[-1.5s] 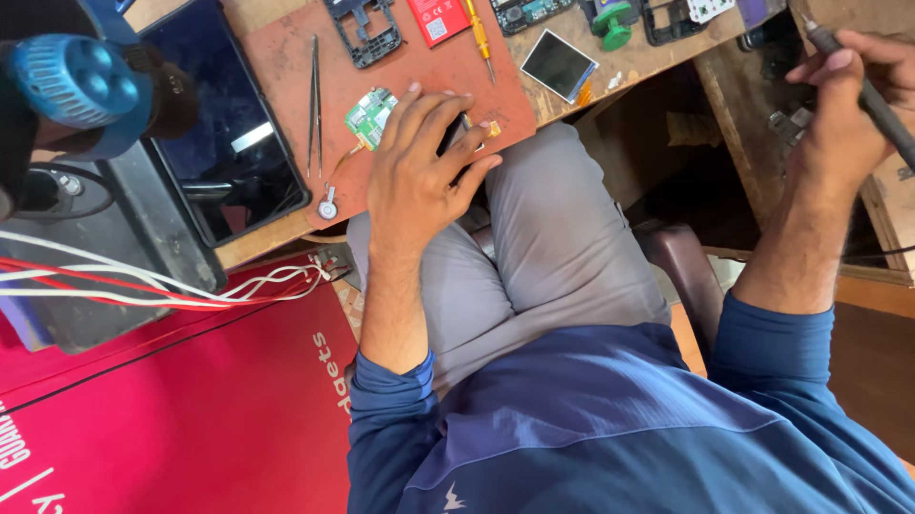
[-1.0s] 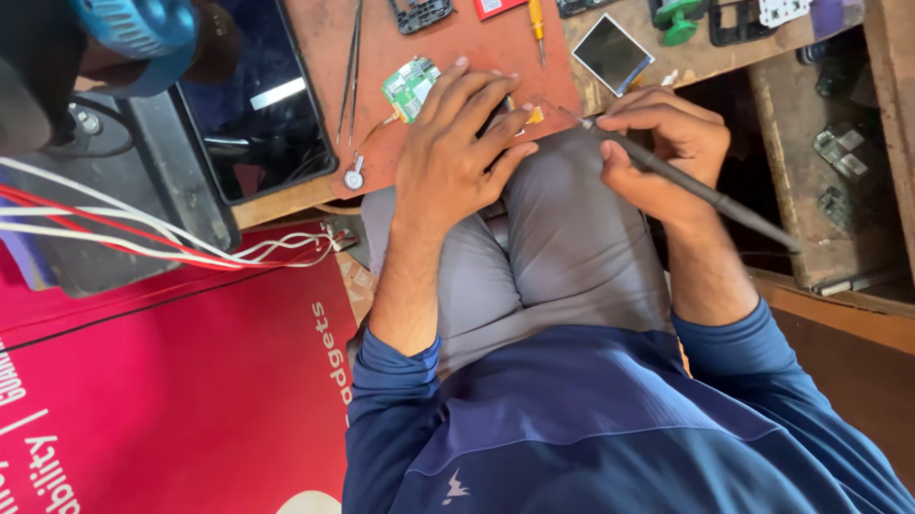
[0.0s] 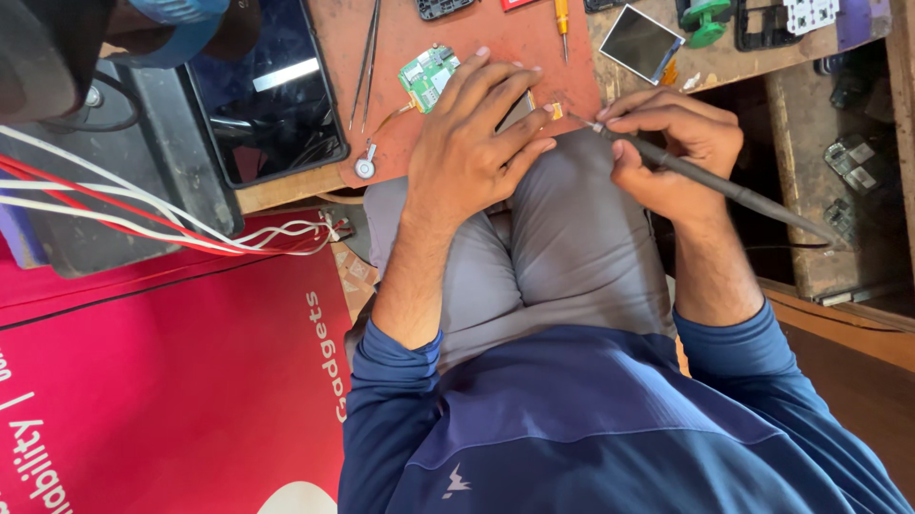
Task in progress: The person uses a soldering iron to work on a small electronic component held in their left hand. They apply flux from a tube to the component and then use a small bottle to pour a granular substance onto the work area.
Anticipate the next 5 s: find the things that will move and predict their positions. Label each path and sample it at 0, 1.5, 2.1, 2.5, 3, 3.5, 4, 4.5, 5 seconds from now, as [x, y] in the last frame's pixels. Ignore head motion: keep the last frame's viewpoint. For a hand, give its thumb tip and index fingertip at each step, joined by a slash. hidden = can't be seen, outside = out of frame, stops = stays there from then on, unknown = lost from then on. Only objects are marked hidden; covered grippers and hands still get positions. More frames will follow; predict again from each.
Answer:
grey soldering iron: [698, 174] [688, 174] [686, 174] [687, 171] [690, 176] [689, 178] [730, 182] [911, 167] [909, 168]
small LCD screen with white back and orange flex cable: [516, 111] [516, 112] [515, 113] [515, 112] [517, 111] [516, 112] [521, 110] [533, 106] [536, 106]
left hand: [553, 145]/[543, 114] [553, 146]/[543, 114] [552, 145]/[544, 113] [553, 145]/[543, 113] [553, 146]/[543, 115] [554, 146]/[541, 115] [557, 143]/[550, 113] [567, 138]/[564, 109] [573, 135]/[570, 105]
right hand: [612, 141]/[615, 121] [603, 137]/[605, 120] [600, 137]/[604, 117] [602, 134]/[606, 114] [603, 140]/[605, 120] [604, 142]/[607, 123] [666, 123]/[678, 108] outside outside

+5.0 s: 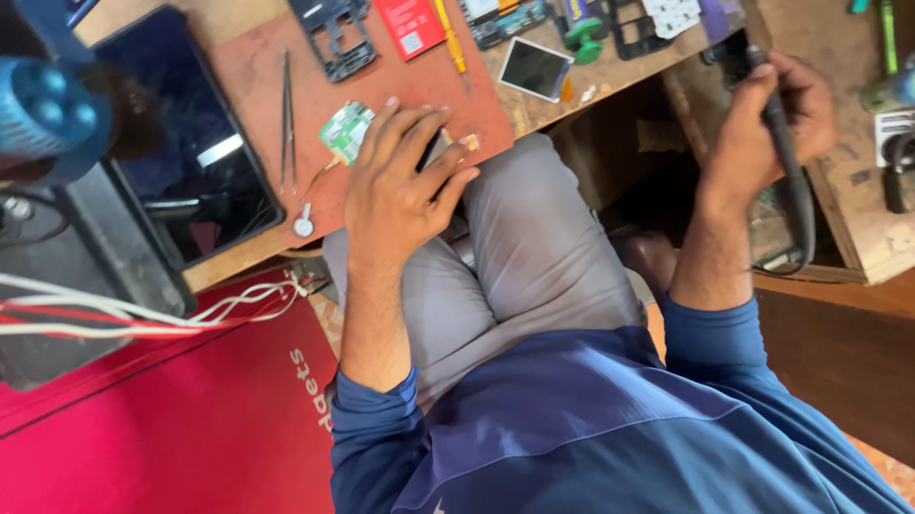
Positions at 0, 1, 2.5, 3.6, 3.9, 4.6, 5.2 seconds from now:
grey soldering iron: [782, 140] [616, 198] [574, 192] [580, 184] stops
small LCD screen with white back and orange flex cable: [435, 148] [450, 143] [414, 156] stops
left hand: [474, 168]/[464, 142] [486, 173]/[477, 143] [457, 185]/[442, 154] stops
right hand: [770, 62]/[777, 56] [537, 159]/[541, 141] [508, 172]/[505, 153] [506, 161]/[506, 143] [504, 162]/[504, 144] [508, 172]/[510, 154] [510, 170]/[510, 152]

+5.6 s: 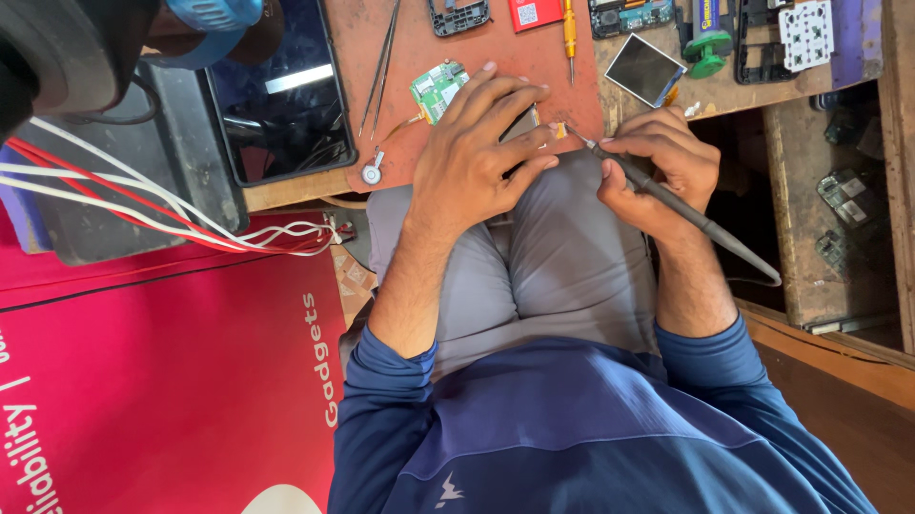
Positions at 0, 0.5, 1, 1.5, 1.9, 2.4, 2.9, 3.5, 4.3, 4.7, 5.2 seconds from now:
small LCD screen with white back and orange flex cable: [520, 124] [521, 124] [518, 139] [517, 141] [516, 142] [518, 137] [519, 136] [519, 135] [529, 147] [522, 148] [520, 153]
left hand: [557, 163]/[554, 131] [558, 166]/[552, 132] [550, 160]/[547, 135] [541, 113]/[537, 101] [533, 121]/[525, 105] [537, 122]/[525, 107] [535, 119]/[528, 118] [535, 123]/[528, 121] [526, 136]/[530, 120] [548, 171]/[540, 127] [535, 177]/[542, 136]
right hand: [601, 160]/[610, 142] [600, 158]/[609, 139] [620, 150]/[631, 134] [608, 158]/[615, 137] [602, 164]/[609, 144] [588, 168]/[593, 146] [586, 167]/[591, 145] [586, 165]/[590, 143] [612, 148]/[623, 130] [603, 156]/[613, 136] [598, 161]/[603, 139]

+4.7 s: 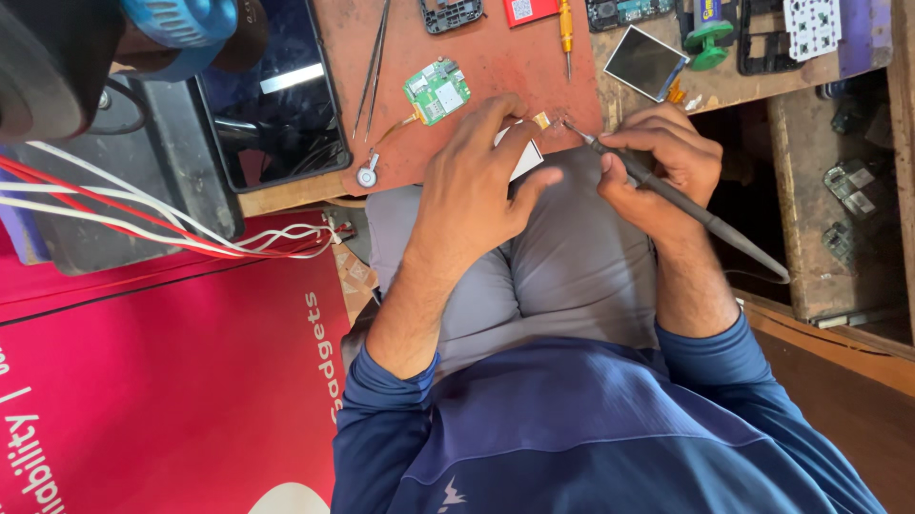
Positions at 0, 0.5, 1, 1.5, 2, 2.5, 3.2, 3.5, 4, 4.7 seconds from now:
left hand: [544, 174]/[535, 129] [532, 180]/[538, 138] stops
right hand: [601, 156]/[611, 135] [597, 161]/[601, 138] [590, 159]/[591, 136] [590, 160]/[593, 137] [589, 157]/[593, 134] [594, 161]/[599, 138] [606, 154]/[613, 136] [600, 149]/[608, 131] [597, 161]/[603, 144] [593, 170]/[596, 149]

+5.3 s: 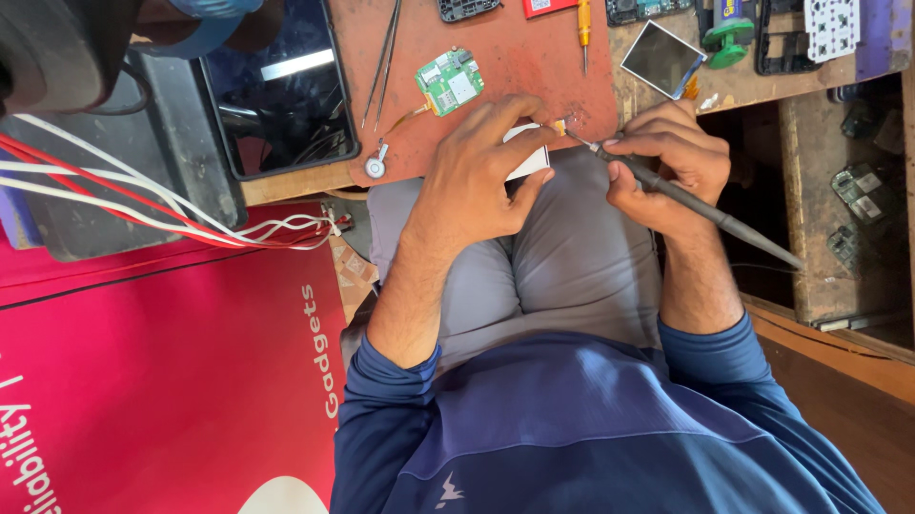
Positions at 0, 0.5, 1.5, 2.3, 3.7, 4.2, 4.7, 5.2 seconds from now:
right hand: [609, 166]/[615, 143] [610, 162]/[615, 140] [607, 159]/[613, 139] [606, 158]/[614, 137] [607, 163]/[612, 146] [605, 163]/[612, 148] [614, 139]/[625, 122] [612, 140]/[617, 123]

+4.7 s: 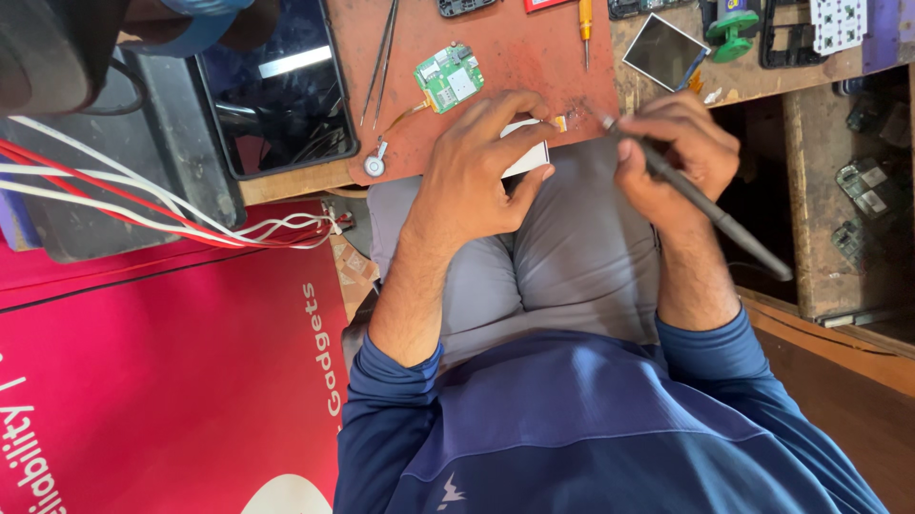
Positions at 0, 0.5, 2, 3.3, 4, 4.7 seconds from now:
grey soldering iron: [689, 191] [680, 186] [700, 191] [768, 71] [734, 147] [728, 153]
purple flux tube with green plunger: [732, 7] [732, 7] [732, 7] outside [654, 123] [651, 126]
right hand: [617, 135]/[627, 117] [614, 136]/[619, 119] [647, 140]/[646, 133] [728, 25]/[774, 4] [712, 116]/[725, 109] [704, 122]/[722, 112]

